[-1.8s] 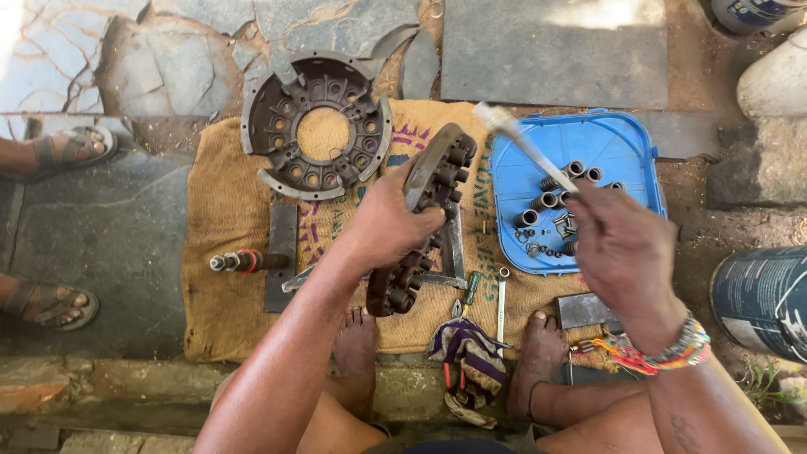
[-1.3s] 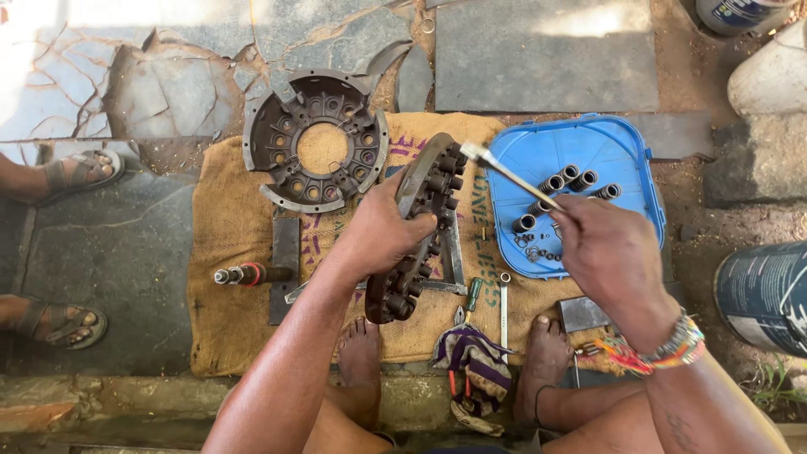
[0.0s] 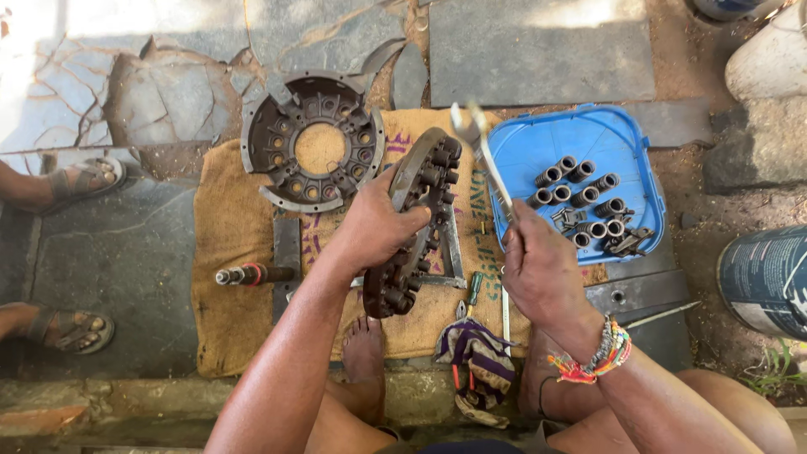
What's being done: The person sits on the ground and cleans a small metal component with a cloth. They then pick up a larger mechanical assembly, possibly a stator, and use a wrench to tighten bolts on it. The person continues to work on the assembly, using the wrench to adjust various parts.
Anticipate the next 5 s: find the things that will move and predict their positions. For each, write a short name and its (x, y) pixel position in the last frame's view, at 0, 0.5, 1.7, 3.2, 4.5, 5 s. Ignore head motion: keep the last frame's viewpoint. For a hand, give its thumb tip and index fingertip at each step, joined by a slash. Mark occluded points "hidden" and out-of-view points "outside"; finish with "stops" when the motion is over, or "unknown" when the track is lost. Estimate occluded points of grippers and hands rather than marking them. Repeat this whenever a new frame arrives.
dark studded metal pressure plate ring: (414, 223) (412, 221) (446, 197) (435, 227) stops
large open-ended wrench: (497, 184) (495, 197) (498, 186) (542, 211) (561, 207) (557, 212)
left hand: (424, 213)/(420, 182) (424, 203)/(419, 175) (425, 255)/(430, 239) (445, 214)/(438, 188) (471, 230)/(452, 172) (468, 234)/(465, 186)
right hand: (514, 234)/(516, 205) (509, 231)/(505, 212) (479, 220)/(472, 203) (563, 247)/(565, 218) (605, 242)/(597, 221) (587, 233)/(589, 221)

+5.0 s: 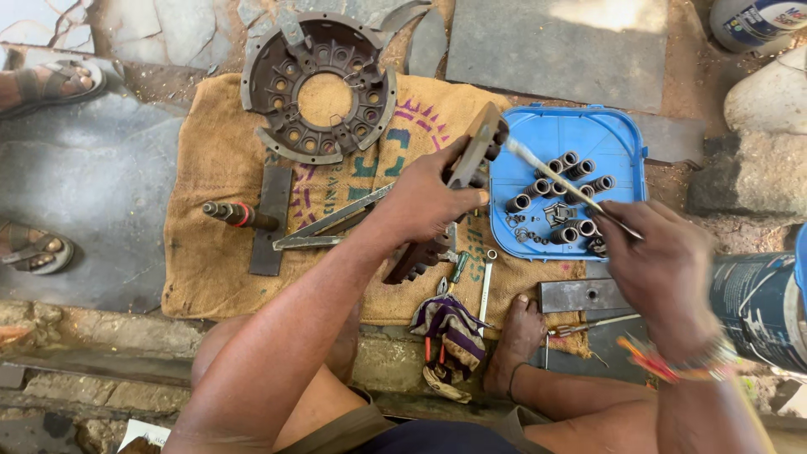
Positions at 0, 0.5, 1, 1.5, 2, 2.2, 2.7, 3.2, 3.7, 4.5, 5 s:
large open-ended wrench: (574, 190) (592, 184) (558, 176) (595, 173) (567, 177) (591, 171) (548, 177) (560, 177) (515, 186) stops
left hand: (483, 199)/(483, 151) (475, 194)/(467, 136) (472, 192)/(470, 139) (467, 192)/(465, 143) (469, 190)/(467, 140) (465, 190)/(464, 144) (471, 191)/(460, 137) (465, 194)/(459, 144) (468, 192)/(461, 146) (463, 153)/(455, 148) (466, 151)/(451, 144)
right hand: (600, 215)/(604, 204) (619, 214)/(625, 208) (589, 209)/(592, 202) (624, 205)/(632, 204) (586, 207)/(596, 204) (606, 207)/(615, 204) (563, 212)/(570, 218) (566, 227)/(568, 226) (527, 230)/(523, 234) (521, 226)/(519, 228) (516, 225)/(514, 232)

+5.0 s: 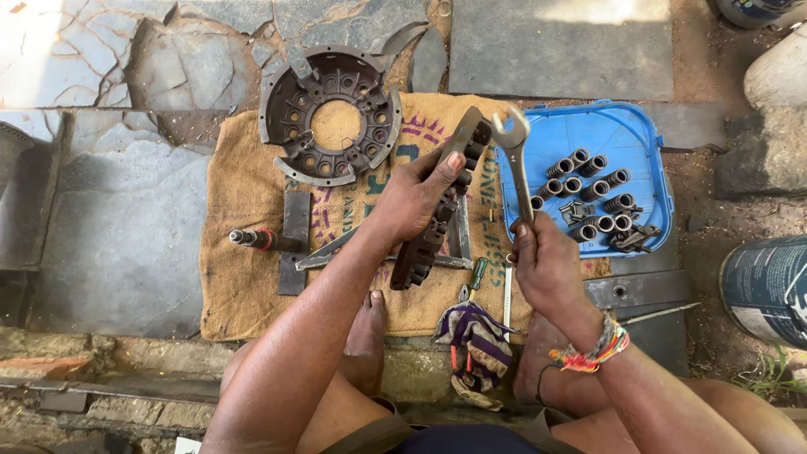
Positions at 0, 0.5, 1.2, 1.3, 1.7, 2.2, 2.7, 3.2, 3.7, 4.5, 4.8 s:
dark studded metal pressure plate ring: (441, 202) (446, 188) (482, 188) (478, 182) (456, 235) (448, 210) (458, 209) (452, 208) (454, 210) (476, 229) (472, 238)
large open-ended wrench: (521, 185) (506, 188) (529, 161) (523, 158) (527, 202) (636, 112) (543, 105) (539, 105) (578, 157) (566, 160) (562, 164)
left hand: (458, 157)/(451, 151) (443, 173)/(434, 158) (495, 225)/(473, 185) (491, 211)/(470, 204) (499, 221)/(464, 213) (466, 233)/(454, 185) (390, 225)/(421, 229) (373, 220)/(403, 239) (427, 153)/(389, 207) (481, 215)/(425, 208) (453, 229)/(406, 221)
right hand: (520, 225)/(519, 232) (493, 213)/(479, 211) (508, 169)/(490, 175) (502, 163)/(485, 168) (516, 198)/(494, 196) (582, 146)/(579, 142) (525, 136)/(521, 131) (522, 136)/(514, 130) (560, 179)/(557, 174) (546, 203)/(546, 196) (545, 207)/(545, 200)

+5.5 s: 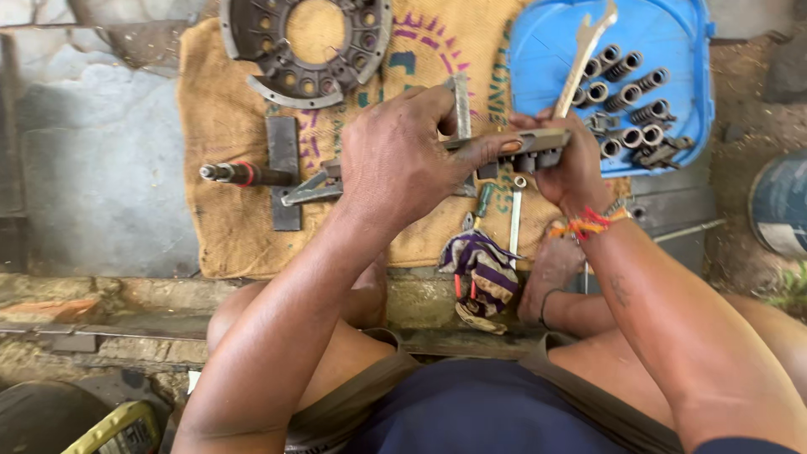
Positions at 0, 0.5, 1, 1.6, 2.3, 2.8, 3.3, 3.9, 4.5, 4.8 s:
dark studded metal pressure plate ring: (485, 151) (454, 142) (472, 107) (466, 121) (425, 131) (422, 123) (424, 139) stops
large open-ended wrench: (574, 82) (607, 143) (510, 206) hidden hidden (575, 16) (560, 33) (754, 64) (693, 80) (686, 84)
green-handled screwdriver: (483, 204) (483, 204) (483, 204) (489, 184) (668, 103) (612, 100) (588, 114) (577, 112) stops
left hand: (514, 147)/(438, 134) (524, 104)/(445, 110) (495, 107)/(424, 121) (516, 95)/(450, 103) (492, 129)/(511, 104) (541, 146)/(515, 94) (569, 131)/(542, 81) (570, 119)/(532, 94) stops
right hand: (552, 120)/(546, 114) (576, 173)/(574, 167) (502, 223)/(507, 221) (473, 197)/(486, 191) (621, 114)/(624, 92) (551, 108)/(564, 93) (554, 116)/(558, 97) (732, 114)/(734, 69) (695, 132)/(720, 81) (700, 142)/(720, 94)

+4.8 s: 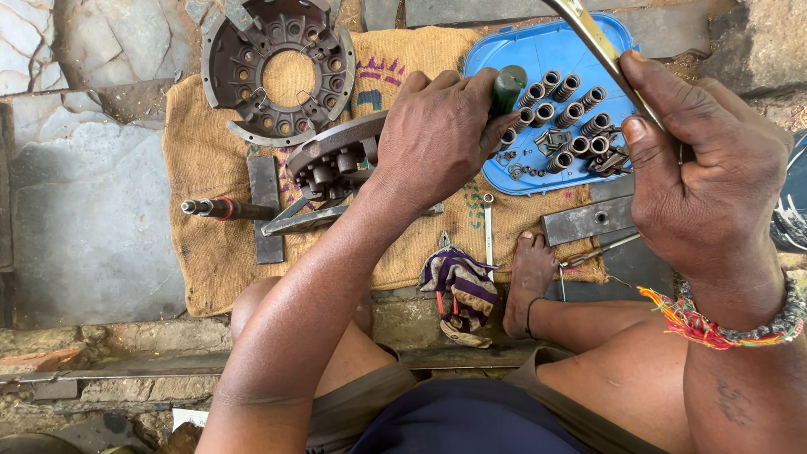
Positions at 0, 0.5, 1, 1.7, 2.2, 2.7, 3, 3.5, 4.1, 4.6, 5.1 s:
large open-ended wrench: (608, 61) (605, 63) (602, 64) (603, 77) (598, 95) (787, 93) (649, 86) (636, 107) (603, 119) (568, 131) (599, 111)
green-handled screwdriver: (506, 93) (507, 89) (510, 96) (511, 95) (515, 99) (512, 95) (511, 102) (512, 108) (519, 113) (515, 118) (517, 103)
left hand: (516, 117)/(484, 98) (512, 122)/(485, 94) (512, 126)/(489, 95) (514, 125)/(489, 97) (519, 124)/(489, 103) (515, 128)/(481, 111) (515, 120)/(485, 103) (512, 132)/(485, 112) (510, 138)/(484, 116) (511, 136)/(479, 110) (506, 133)/(476, 114)
right hand: (634, 113)/(637, 64) (628, 118)/(636, 76) (627, 122)/(635, 81) (630, 128)/(635, 85) (662, 163)/(651, 125) (699, 184)/(702, 140) (675, 178)/(678, 122) (665, 190)/(666, 138) (623, 175)/(627, 123) (608, 177)/(601, 130) (619, 176)/(621, 125)

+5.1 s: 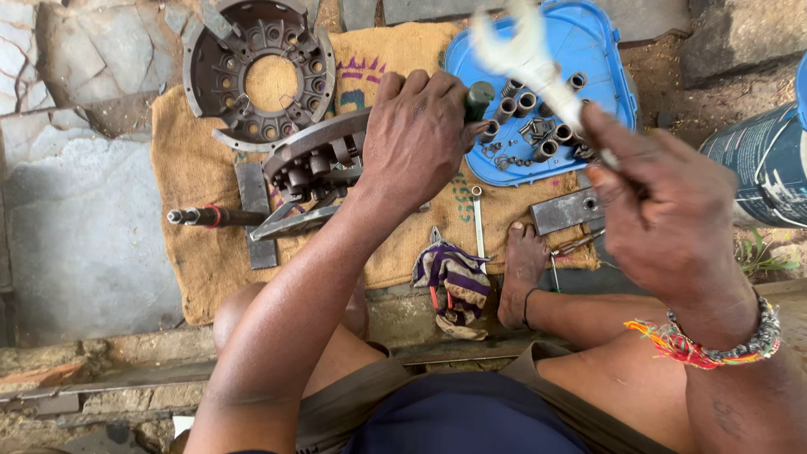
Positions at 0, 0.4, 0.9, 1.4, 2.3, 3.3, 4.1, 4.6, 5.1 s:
dark studded metal pressure plate ring: (366, 146) (366, 152) (369, 156) (368, 157) (367, 153) (365, 143) (353, 147) (358, 129) (363, 128)
large open-ended wrench: (565, 103) (559, 109) (565, 86) (542, 99) (543, 111) (498, 42) (510, 64) (506, 179) (487, 170)
green-handled screwdriver: (477, 103) (472, 106) (468, 103) (473, 110) (474, 107) (483, 97) (476, 87) (486, 67) (491, 51)
left hand: (481, 130)/(451, 114) (492, 126)/(457, 108) (492, 111)/(458, 108) (490, 129)/(459, 109) (483, 130)/(457, 114) (493, 118)/(466, 107) (487, 110)/(461, 93) (495, 91)/(467, 76) (501, 83)/(473, 67)
right hand: (590, 166)/(587, 116) (584, 165)/(582, 111) (580, 155)/(586, 108) (561, 160)/(565, 116) (571, 175)/(570, 127) (490, 87)/(484, 77) (505, 104)/(496, 99) (510, 187)/(494, 199) (490, 190)/(472, 207)

